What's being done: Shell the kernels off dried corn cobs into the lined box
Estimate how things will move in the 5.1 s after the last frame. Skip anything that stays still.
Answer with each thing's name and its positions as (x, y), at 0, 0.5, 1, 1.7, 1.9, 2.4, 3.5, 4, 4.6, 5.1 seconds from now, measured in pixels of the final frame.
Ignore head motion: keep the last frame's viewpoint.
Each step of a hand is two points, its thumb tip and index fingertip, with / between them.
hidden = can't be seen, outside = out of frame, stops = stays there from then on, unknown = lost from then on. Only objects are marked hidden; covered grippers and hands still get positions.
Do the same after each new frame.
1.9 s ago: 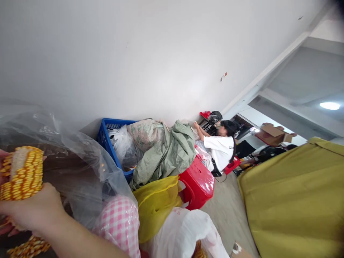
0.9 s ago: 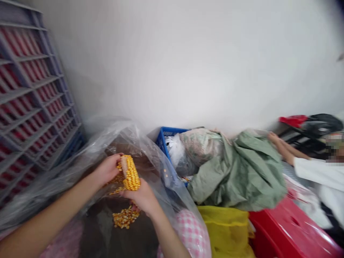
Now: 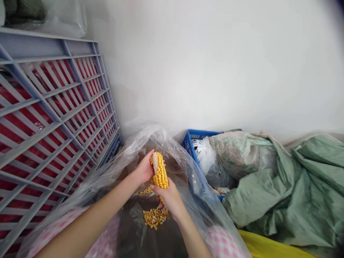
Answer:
left hand: (155, 151)/(161, 156) (162, 157)/(162, 157) (155, 152)/(159, 157) (154, 154)/(156, 160) (155, 154)/(157, 158) (154, 153)/(156, 159) (157, 151)/(156, 156) (153, 151)/(156, 157) (155, 151)/(156, 157) (151, 153)/(155, 156)

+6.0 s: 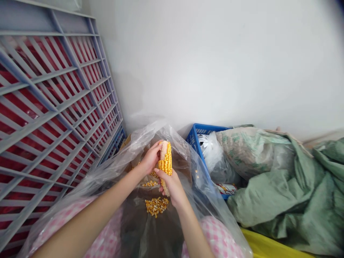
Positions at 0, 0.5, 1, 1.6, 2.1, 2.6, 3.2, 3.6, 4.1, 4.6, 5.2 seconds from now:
left hand: (162, 145)/(165, 141) (162, 144)/(170, 143) (160, 142)/(167, 139) (165, 149)/(164, 139) (161, 146)/(164, 140) (163, 148)/(162, 141) (163, 149)/(170, 148) (160, 149)/(166, 150) (160, 152)/(161, 151) (161, 144)/(165, 144) (161, 143)/(165, 146)
right hand: (156, 169)/(159, 169) (158, 165)/(159, 169) (157, 166)/(158, 170) (159, 169)/(159, 173) (158, 168)/(159, 172) (160, 169)/(160, 174) (158, 168)/(159, 173) (154, 170)/(155, 173) (154, 172)/(157, 176) (156, 170)/(159, 174) (159, 168)/(160, 172)

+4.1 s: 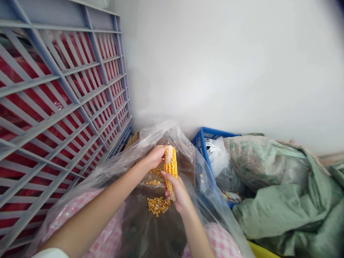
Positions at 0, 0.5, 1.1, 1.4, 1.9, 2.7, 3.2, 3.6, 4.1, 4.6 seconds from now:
partly shelled yellow corn cob: (170, 168) (172, 167) (174, 166) (174, 166) (174, 166) (173, 165) (176, 161) (167, 162) (164, 162) (172, 165)
small green-handled metal pick: hidden hidden hidden hidden hidden hidden hidden (177, 171) (179, 183) (173, 184)
left hand: (169, 152)/(170, 151) (171, 144)/(174, 145) (170, 143)/(174, 146) (171, 143)/(171, 149) (170, 145)/(173, 148) (167, 145)/(171, 153) (178, 150)/(182, 157) (173, 140)/(176, 151) (170, 140)/(177, 147) (176, 154)/(175, 157)
right hand: (163, 172)/(164, 175) (165, 170)/(166, 173) (168, 168)/(167, 172) (167, 169)/(167, 172) (168, 167)/(167, 171) (165, 170)/(167, 171) (167, 167)/(170, 170) (174, 167)/(168, 169) (173, 176)/(169, 179) (174, 182)/(172, 188)

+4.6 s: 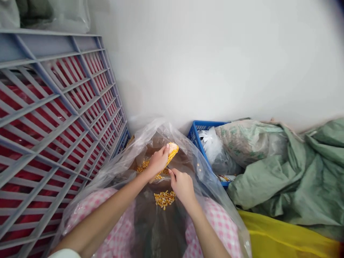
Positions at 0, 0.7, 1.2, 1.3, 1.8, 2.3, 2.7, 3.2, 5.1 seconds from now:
small green-handled metal pick: (171, 173) (180, 165) (178, 164) (177, 164) (178, 169) (178, 166) (176, 167) (175, 172) (177, 164)
left hand: (169, 146)/(170, 150) (171, 151)/(176, 159) (177, 154)/(174, 158) (176, 153)/(172, 158) (176, 159)/(170, 163) unknown
right hand: (171, 171)/(171, 177) (180, 164)/(179, 169) (178, 164)/(178, 169) (178, 165)/(178, 169) (178, 168)/(176, 174) (178, 165)/(175, 172) (176, 167)/(173, 173) (174, 172)/(173, 176) (176, 160)/(175, 167)

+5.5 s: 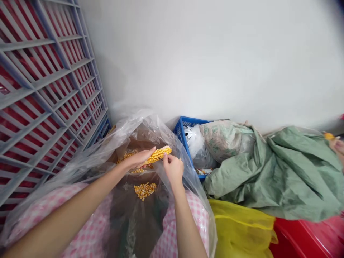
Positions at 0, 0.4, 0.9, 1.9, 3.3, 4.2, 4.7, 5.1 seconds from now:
small green-handled metal pick: (168, 157) (172, 154) (160, 158) (163, 161) (161, 151) (167, 158) (168, 155) (170, 152)
left hand: (158, 147)/(154, 160) (158, 149)/(155, 162) (154, 145)/(154, 152) (157, 150)/(157, 159) (150, 145)/(158, 154) (155, 145)/(156, 153) (154, 148)/(156, 159) (155, 148)/(161, 158)
right hand: (166, 154)/(163, 163) (171, 151)/(166, 161) (160, 155)/(157, 165) (162, 159)/(162, 171) (163, 149)/(160, 161) (166, 155)/(165, 164) (167, 153)/(165, 165) (170, 150)/(167, 163)

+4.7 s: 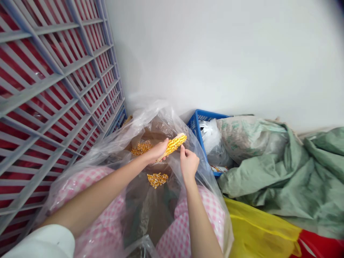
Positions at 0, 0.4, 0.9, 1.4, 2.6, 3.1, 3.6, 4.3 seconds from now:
partly shelled yellow corn cob: (173, 145) (175, 144) (173, 137) (176, 140) (176, 139) (176, 140) (177, 144) (177, 143)
small green-handled metal pick: (183, 148) (186, 145) (187, 141) (187, 144) (192, 142) (189, 144) (189, 141) (188, 137)
left hand: (169, 139)/(171, 151) (170, 140)/(176, 151) (167, 130)/(172, 142) (174, 134)/(174, 142) (171, 134)/(173, 145) (174, 135)/(174, 141) (174, 140)/(172, 148) (173, 137)/(175, 150)
right hand: (182, 146)/(179, 157) (185, 143)/(182, 156) (188, 140)/(185, 152) (188, 143)/(185, 154) (192, 140)/(190, 150) (190, 142)/(188, 151) unknown

